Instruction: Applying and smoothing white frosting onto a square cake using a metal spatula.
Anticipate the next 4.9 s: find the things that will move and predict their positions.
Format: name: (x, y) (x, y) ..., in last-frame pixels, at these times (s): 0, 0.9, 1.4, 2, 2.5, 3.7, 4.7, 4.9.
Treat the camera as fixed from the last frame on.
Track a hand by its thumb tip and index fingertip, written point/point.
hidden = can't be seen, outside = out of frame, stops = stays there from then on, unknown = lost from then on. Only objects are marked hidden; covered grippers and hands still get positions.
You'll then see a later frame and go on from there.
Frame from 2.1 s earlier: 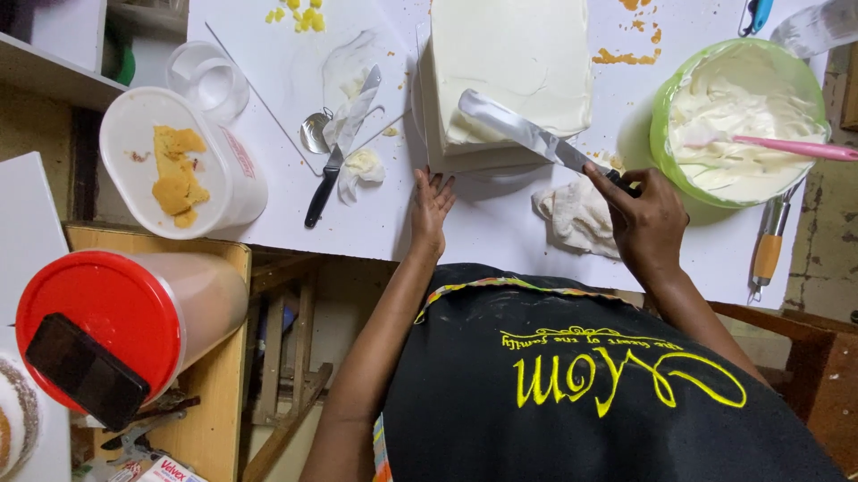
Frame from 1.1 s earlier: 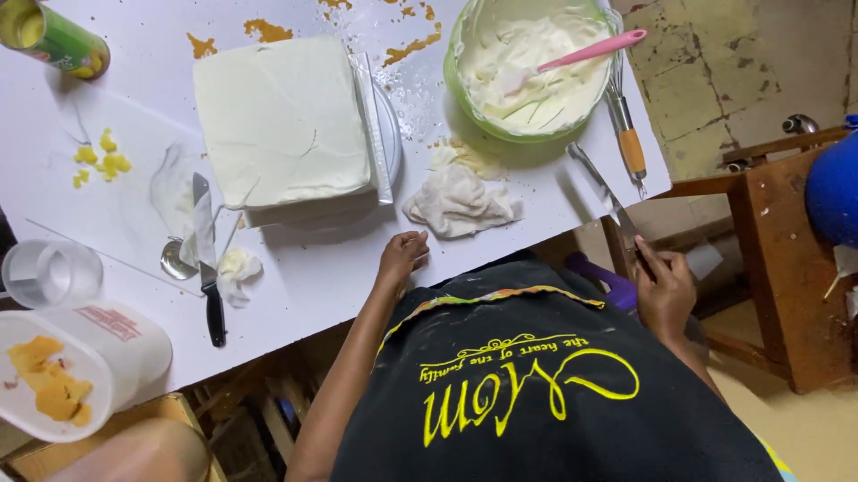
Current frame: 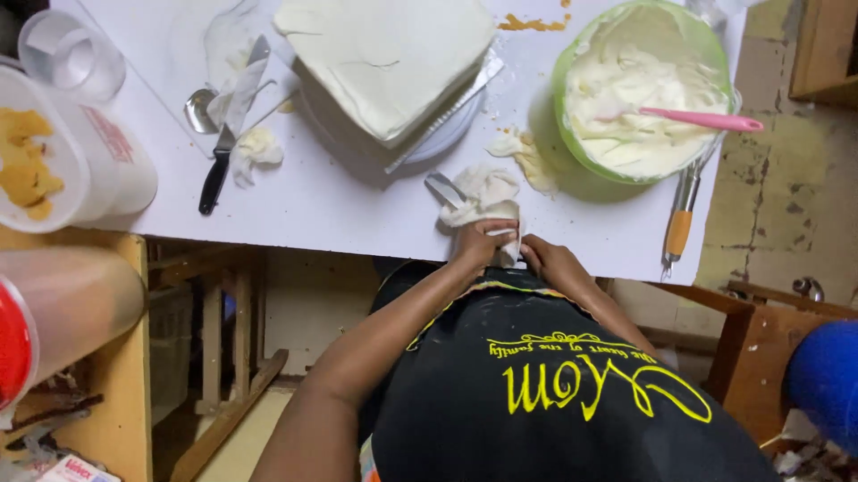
metal icing spatula with black handle: (485, 225) outside outside (249, 15) outside (240, 41) (213, 26) (201, 11)
square white frosted cake on foil board: (386, 60) (386, 60) (374, 38) (362, 42) (360, 59) (344, 51) (344, 54) (350, 56)
round white cake turntable: (442, 138) (442, 138) (432, 87) (424, 56) (431, 106) (418, 96) (428, 124) (413, 101)
white wiping cloth: (483, 201) (430, 199) stops
left hand: (523, 239)/(525, 230) (420, 172)/(431, 170) (378, 162)/(378, 143) (349, 149)/(348, 140) (316, 121)/(316, 112) (280, 143)/(335, 136) (249, 110)/(299, 94) (266, 121)/(312, 109)
right hand: (524, 248)/(523, 246) outside outside outside outside (238, 33)/(242, 27) (215, 19)/(214, 13) (205, 12)/outside

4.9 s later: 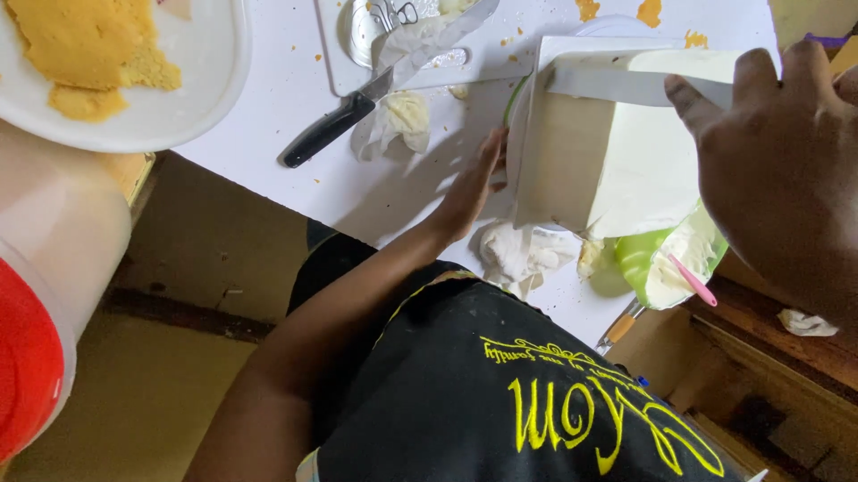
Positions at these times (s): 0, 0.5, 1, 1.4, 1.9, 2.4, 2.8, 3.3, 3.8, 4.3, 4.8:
metal icing spatula with black handle: (670, 90) (656, 140) (649, 123) (671, 110) (718, 46) (667, 105) (688, 175) (761, 273) (637, 337) (575, 335) (593, 351)
square white frosted cake on foil board: (619, 141) (627, 129) (627, 129) (630, 141) (629, 131) (626, 146) (640, 134) (653, 155) stops
round white cake turntable: (516, 120) (522, 108) (520, 171) (521, 135) (533, 84) (518, 153) (526, 122) (423, 67) stops
white wiping cloth: (527, 257) (527, 257) (527, 257) (527, 257) (527, 257) (527, 257) (527, 257) (537, 265) (541, 272) (577, 295) (559, 277)
left hand: (490, 138)/(506, 128) (486, 170)/(502, 166) (490, 149)/(507, 147) (486, 122)/(507, 115) (501, 182)/(508, 179) (490, 133)/(506, 130) (486, 159)/(501, 157) (513, 257)/(492, 245) (512, 275)/(511, 253) (576, 329)/(562, 315) (538, 278)/(527, 268)
right hand: (704, 125)/(688, 79) (702, 161)/(673, 128) (694, 149)/(671, 113) (690, 138)/(684, 102) (736, 104)/(711, 80) (708, 135)/(692, 96) (686, 189)/(708, 180) (757, 330)/(743, 321) (601, 368)/(636, 357) (587, 347)/(570, 343) (612, 364)/(592, 361)

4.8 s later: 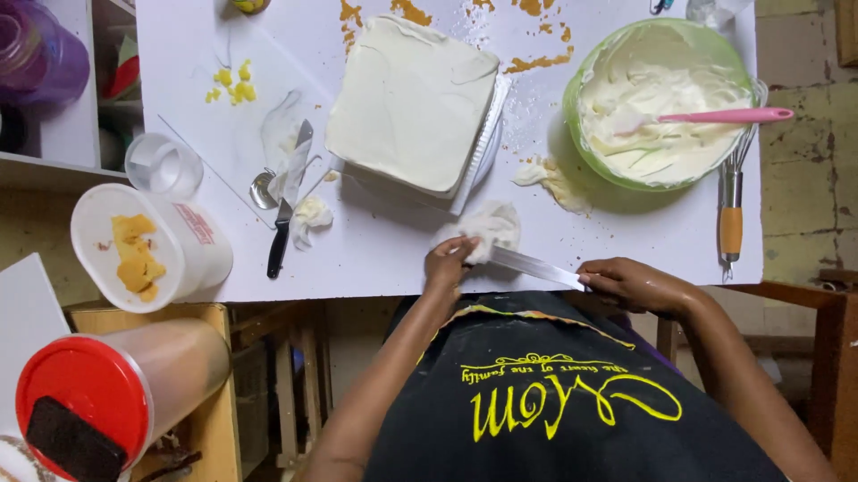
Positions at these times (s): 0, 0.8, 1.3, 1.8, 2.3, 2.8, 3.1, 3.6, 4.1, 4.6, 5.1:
metal icing spatula with black handle: (556, 274) (519, 98) (457, 130) (489, 94) (475, 102) (410, 176) (490, 112) (656, 190) (659, 196) (596, 261) (390, 252)
round white cake turntable: (489, 154) (483, 157) (410, 198) (343, 155) (422, 200) (395, 197) (413, 196) (493, 130) (394, 200) stops
white wiping cloth: (488, 230) (423, 243) (423, 243) (423, 243) (423, 243) (423, 243) (423, 243) (423, 243) (424, 241) (415, 246) (408, 242)
left hand: (474, 243)/(470, 241) (348, 188)/(325, 158) (354, 192)/(327, 164) (376, 217)/(364, 198) (387, 222)/(379, 207) (419, 235)/(421, 216) (387, 218)/(385, 208) (337, 203)/(365, 201) (395, 243)/(372, 242) (380, 267)/(389, 267) (414, 253)/(416, 238)
right hand: (581, 275)/(577, 286) (528, 162)/(530, 118) (490, 186)/(478, 146) (507, 162)/(519, 132) (499, 158)/(494, 121) (454, 216)/(432, 181) (512, 188)/(508, 150) (647, 260)/(662, 227) (667, 244)/(649, 252) (610, 302)/(618, 284) (414, 263)/(428, 277)

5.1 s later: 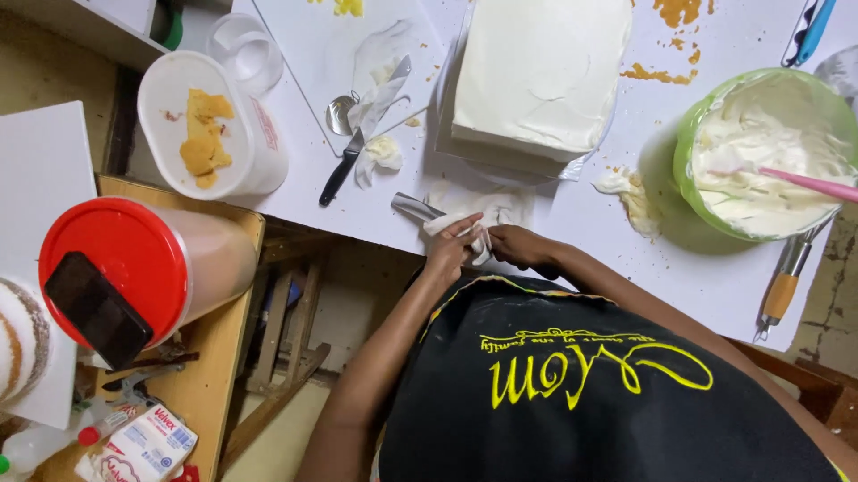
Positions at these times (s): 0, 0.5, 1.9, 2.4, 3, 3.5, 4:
metal icing spatula with black handle: (463, 225) (626, 188) (556, 153) (656, 94) (613, 96) (625, 105) (625, 108)
square white frosted cake on foil board: (539, 74) (539, 74) (537, 81) (536, 84) (535, 87) stops
round white cake turntable: (509, 167) (509, 167) (511, 177) (573, 168) (501, 177) (511, 184) (529, 183)
left hand: (483, 234)/(485, 219) (446, 207)/(440, 178) (413, 153)/(442, 150) (410, 128)/(419, 125) (415, 148)/(429, 147) (423, 168)/(450, 170) (440, 174)/(464, 179)
right hand: (493, 243)/(500, 261) (640, 242)/(626, 260) (612, 197)/(595, 165) (650, 170)/(664, 125) (622, 156)/(624, 116) (617, 192)/(622, 148) (629, 180)/(635, 137)

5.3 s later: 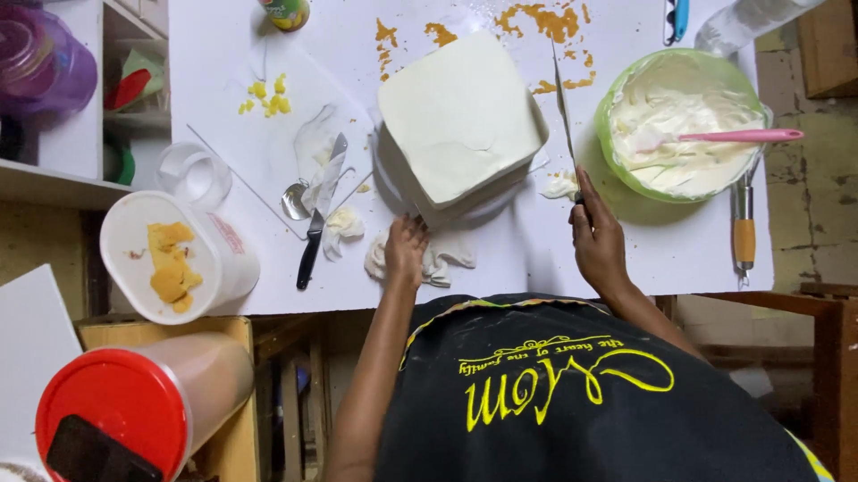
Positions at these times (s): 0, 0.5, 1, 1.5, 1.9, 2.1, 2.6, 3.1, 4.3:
metal icing spatula with black handle: (567, 134) (547, 119) (532, 116) (466, 200) (700, 165) (693, 175) stops
square white frosted cake on foil board: (461, 120) (456, 116) (456, 116) (460, 109) (460, 115) (453, 116) (466, 74) (460, 94) (460, 94)
round white cake turntable: (483, 208) (450, 214) (463, 211) (480, 196) (521, 167) (444, 211) (452, 163) stops
crumpled frosting-stained tissue: (559, 186) (559, 186) (559, 186) (559, 186) (559, 186) (559, 186) (559, 186) (577, 184) (564, 185)
left hand: (400, 220)/(410, 215) (373, 197)/(384, 199) (389, 211)/(395, 203) (406, 222)/(414, 215) (385, 212)/(406, 200) (381, 209)/(412, 194) (411, 160)/(428, 153) (414, 227)/(421, 216) (397, 241)/(405, 231)
right hand: (575, 211)/(583, 169) (561, 189)/(559, 148) (550, 181)/(546, 144) (530, 235)/(502, 209) (721, 210)/(741, 185) (716, 188)/(729, 173) (575, 225)/(564, 213) (592, 210)/(604, 197) (568, 210)/(583, 168)

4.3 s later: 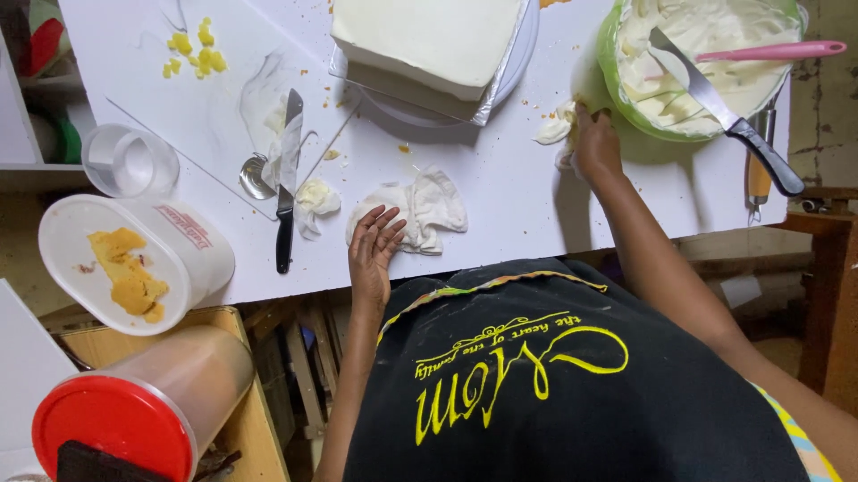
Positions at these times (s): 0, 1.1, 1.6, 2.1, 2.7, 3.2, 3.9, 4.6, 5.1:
square white frosted cake on foil board: (426, 37) (426, 37) (426, 37) (426, 37) (426, 37) (426, 37) (426, 37) (426, 37) (429, 1)
white wiping cloth: (416, 212) (414, 209) (421, 210) (449, 208) (449, 208) (445, 199) (538, 115) (444, 160) (549, 127)
crumpled frosting-stained tissue: (560, 131) (542, 136) (517, 197) (404, 178) (291, 196) (298, 197) (308, 198) stops
left hand: (373, 224)/(382, 208) (413, 249)/(385, 201) (422, 248)/(402, 211) (377, 217)/(366, 205) (287, 225)/(285, 224) (338, 218)/(303, 182) (354, 162)/(345, 144) (346, 206)/(339, 190) (413, 120)/(414, 114)
right hand: (565, 155)/(582, 104) (549, 150)/(529, 120) (518, 207)/(506, 191) (400, 191)/(387, 169) (296, 211)/(270, 194) (409, 210)/(389, 175) (534, 152)/(533, 108) (401, 170)/(397, 147) (524, 110)/(538, 87)

